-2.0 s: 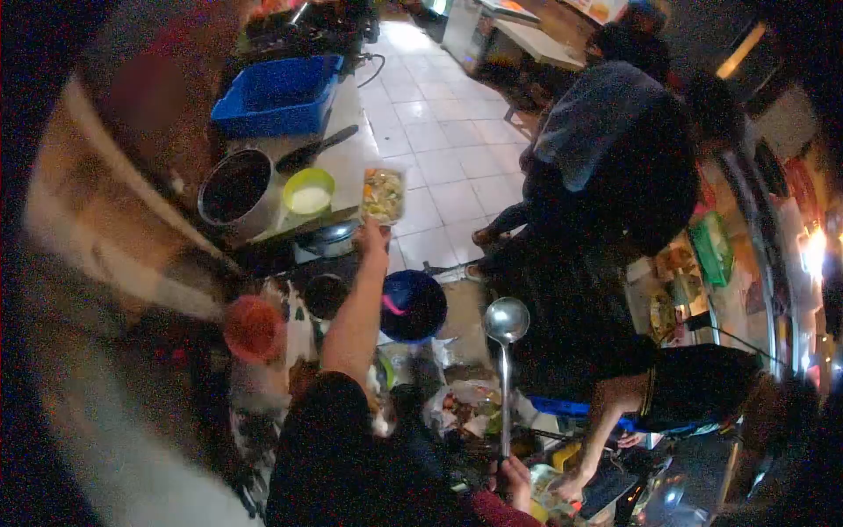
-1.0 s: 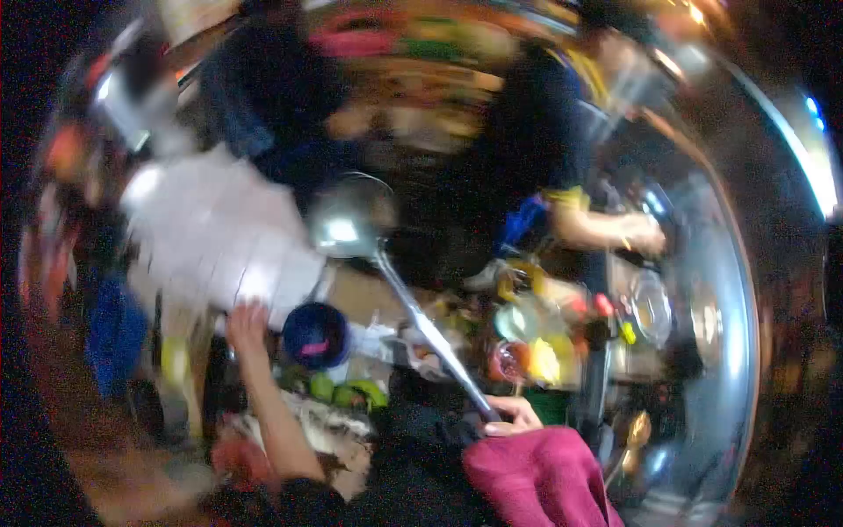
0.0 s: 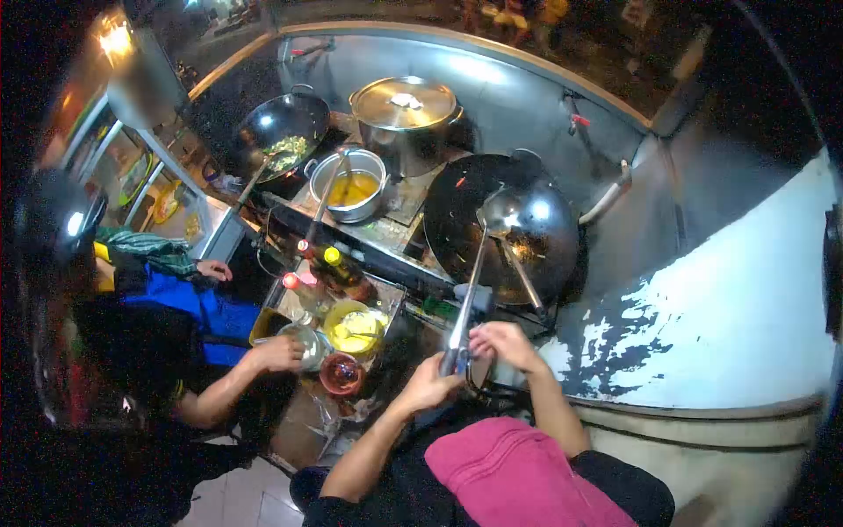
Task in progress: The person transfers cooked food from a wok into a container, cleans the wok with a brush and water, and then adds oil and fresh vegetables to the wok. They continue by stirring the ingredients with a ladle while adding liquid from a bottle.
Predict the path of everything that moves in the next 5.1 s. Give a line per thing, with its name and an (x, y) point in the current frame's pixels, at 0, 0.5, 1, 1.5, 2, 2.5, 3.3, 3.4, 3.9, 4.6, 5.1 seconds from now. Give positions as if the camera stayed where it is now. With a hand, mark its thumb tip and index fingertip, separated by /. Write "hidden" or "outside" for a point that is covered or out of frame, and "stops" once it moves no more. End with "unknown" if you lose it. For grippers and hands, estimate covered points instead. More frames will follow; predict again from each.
long steel ladle: (476, 273) (444, 252) (481, 219) (521, 195) (513, 225) (511, 215) (506, 197) (507, 204) (508, 201) (518, 207) (524, 207)
left hand: (463, 377)/(460, 365) (438, 348)/(428, 343) (469, 297)/(464, 295) (491, 243)/(478, 233) (491, 256)/(486, 254) (485, 248)/(480, 245) (481, 246)/(478, 241) (484, 250)/(480, 243) (490, 265)/(481, 256) (512, 259)/(512, 261) (509, 249)/(511, 250)
right hand: (481, 333)/(474, 333) (564, 152)/(582, 142) (572, 104)/(577, 117) (580, 150)/(565, 159) (566, 147)/(558, 143) (532, 143)/(526, 142) (549, 142)/(540, 142) (555, 145)/(545, 145) (557, 156)/(548, 157) (554, 158)/(548, 160) (556, 163)/(549, 165)

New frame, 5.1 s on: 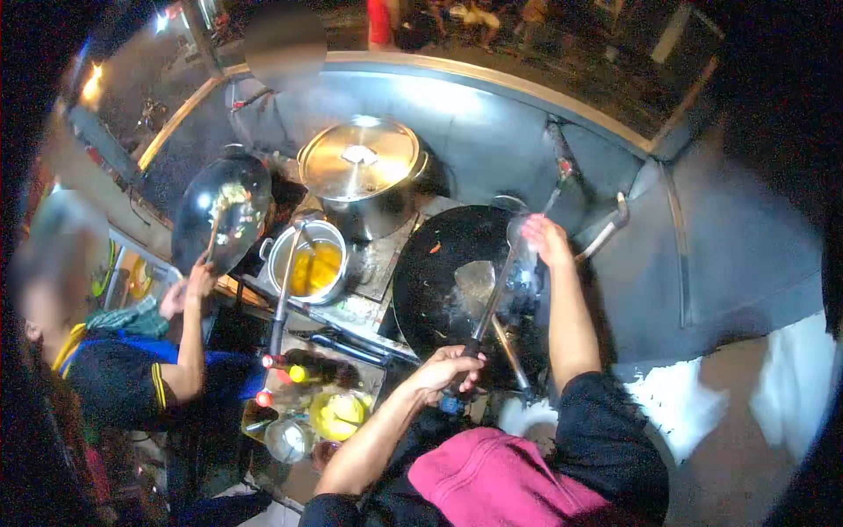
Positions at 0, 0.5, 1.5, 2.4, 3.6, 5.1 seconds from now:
long steel ladle: (499, 290) (509, 291) (448, 267) (361, 301) (364, 312) (364, 312)
left hand: (481, 364)/(483, 361) (488, 350)/(491, 348) (423, 363)/(410, 351) (367, 347)/(358, 338) (522, 219)/(514, 220) (525, 454)/(527, 448)
right hand: (536, 218)/(528, 219) (526, 234)/(516, 235) (544, 198)/(527, 197) (547, 201)/(526, 204) (580, 161)/(578, 157) outside

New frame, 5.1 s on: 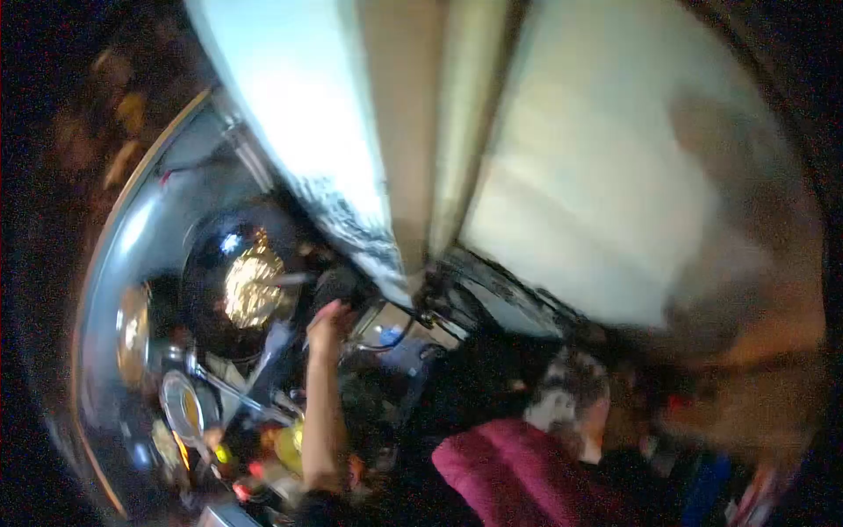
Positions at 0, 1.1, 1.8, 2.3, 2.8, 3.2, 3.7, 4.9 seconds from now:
steel wok spatula: (290, 279) (268, 310) (240, 310) (248, 319) (252, 326) (251, 331) (250, 389) (248, 371)
bamboo wok brush: hidden (308, 313) (236, 325) (245, 316) (238, 286) (224, 272) (231, 287) (256, 320)
left hand: (334, 305)/(337, 299) (240, 365)/(247, 368) (235, 352)/(238, 350) (242, 354)/(245, 354) (241, 361)/(243, 370) (257, 391)/(245, 386) (278, 407)/(274, 413) (266, 337)/(293, 343)
right hand: (598, 360)/(605, 348) (372, 341)/(348, 291) (263, 321)/(265, 316) (265, 313)/(270, 306) (253, 285)/(258, 270) (242, 270)/(252, 258) (251, 281)/(259, 271) (263, 294)/(256, 295)

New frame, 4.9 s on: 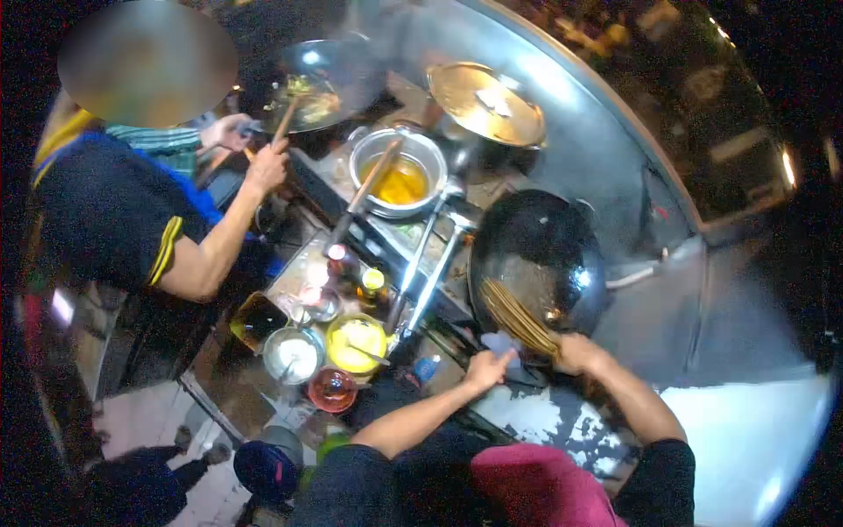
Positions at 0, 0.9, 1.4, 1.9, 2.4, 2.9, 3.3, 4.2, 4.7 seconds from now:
bamboo wok brush: (524, 327) (561, 309) (495, 285) (642, 287) (507, 236) (629, 287) (599, 295) (598, 314) (520, 282)
small blue-grey cloth: (499, 345) (481, 312) (482, 310) (482, 312) (481, 312) stops
left hand: (514, 351)/(501, 375) (495, 324)/(481, 331) (492, 323)/(476, 329) (492, 320)/(478, 326) (493, 322)/(480, 325) (492, 321)/(478, 326) (491, 321)/(476, 325) (492, 322)/(475, 327) (490, 323)/(468, 326)
right hand: (557, 352)/(552, 333) (574, 336)/(574, 329) (521, 335)/(518, 306) (628, 316)/(639, 308) (519, 278)/(525, 268) (626, 316)/(636, 312) (589, 305)/(586, 311) (598, 321)/(594, 324) (530, 319)/(534, 316)

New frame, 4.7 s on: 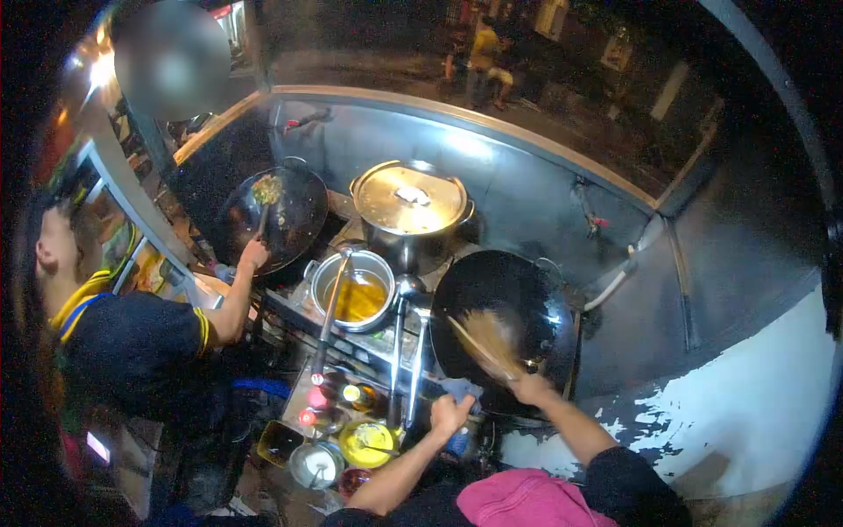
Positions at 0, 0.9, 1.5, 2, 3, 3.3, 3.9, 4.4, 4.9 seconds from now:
bamboo wok brush: (493, 349) (462, 328) (586, 350) (556, 364) (525, 358) (469, 314) (628, 310) (466, 310) (615, 322)
left hand: (472, 396)/(456, 404) (474, 394)/(462, 410) (478, 458)/(460, 462) (269, 345)/(259, 346) (458, 447)/(452, 456) (430, 422)/(435, 438) (463, 399)/(463, 416) (472, 394)/(461, 410) (481, 404)/(471, 416)
right hand: (512, 377)/(518, 373) (492, 360)/(497, 348) (592, 355)/(589, 360) (572, 377)/(564, 390) (548, 373)/(539, 378) (492, 335)/(483, 340) (611, 334)/(617, 335) (483, 345)/(488, 339) (606, 335)/(610, 336)

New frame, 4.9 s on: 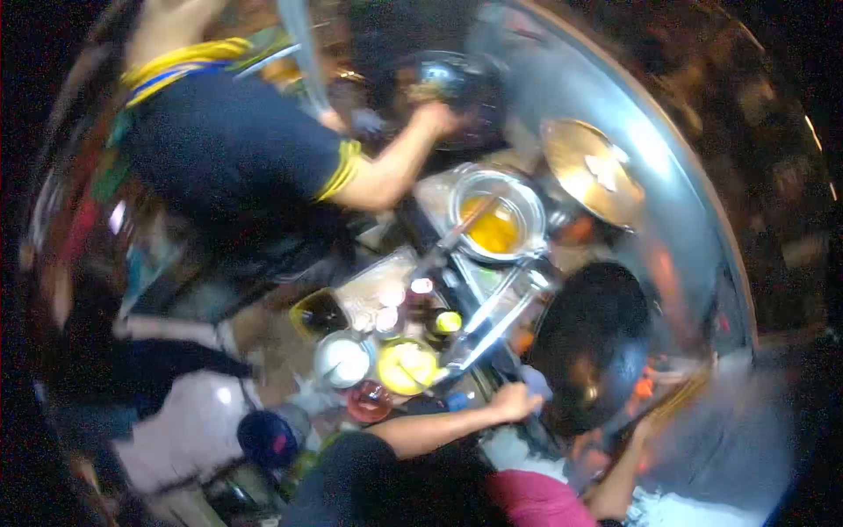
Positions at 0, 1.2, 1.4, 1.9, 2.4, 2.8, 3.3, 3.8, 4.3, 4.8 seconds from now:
bamboo wok brush: (672, 406) (629, 361) (581, 302) (692, 402) (621, 460) outside outside outside outside hidden
large black wok: (590, 347) (589, 336) (591, 343) (589, 342) (598, 357) (596, 367) stops
small blue-grey cloth: (535, 383) (533, 393) (533, 394) (534, 397) (560, 418) (557, 456) hidden hidden hidden hidden
pink towel: (540, 502) (540, 502) (540, 502) (540, 502) (540, 502) (540, 502) (540, 502) (357, 513) outside outside
left hand: (542, 400)/(523, 403) (541, 405)/(523, 405) (541, 407)/(522, 409) (537, 405)/(523, 407) (556, 416)/(543, 428) (537, 474)/(523, 477) outside outside unknown
right hand: (658, 410)/(657, 413) (614, 357)/(609, 359) (569, 342)/(569, 334) (664, 411)/(670, 410) (576, 472)/(590, 470) outside outside outside unknown

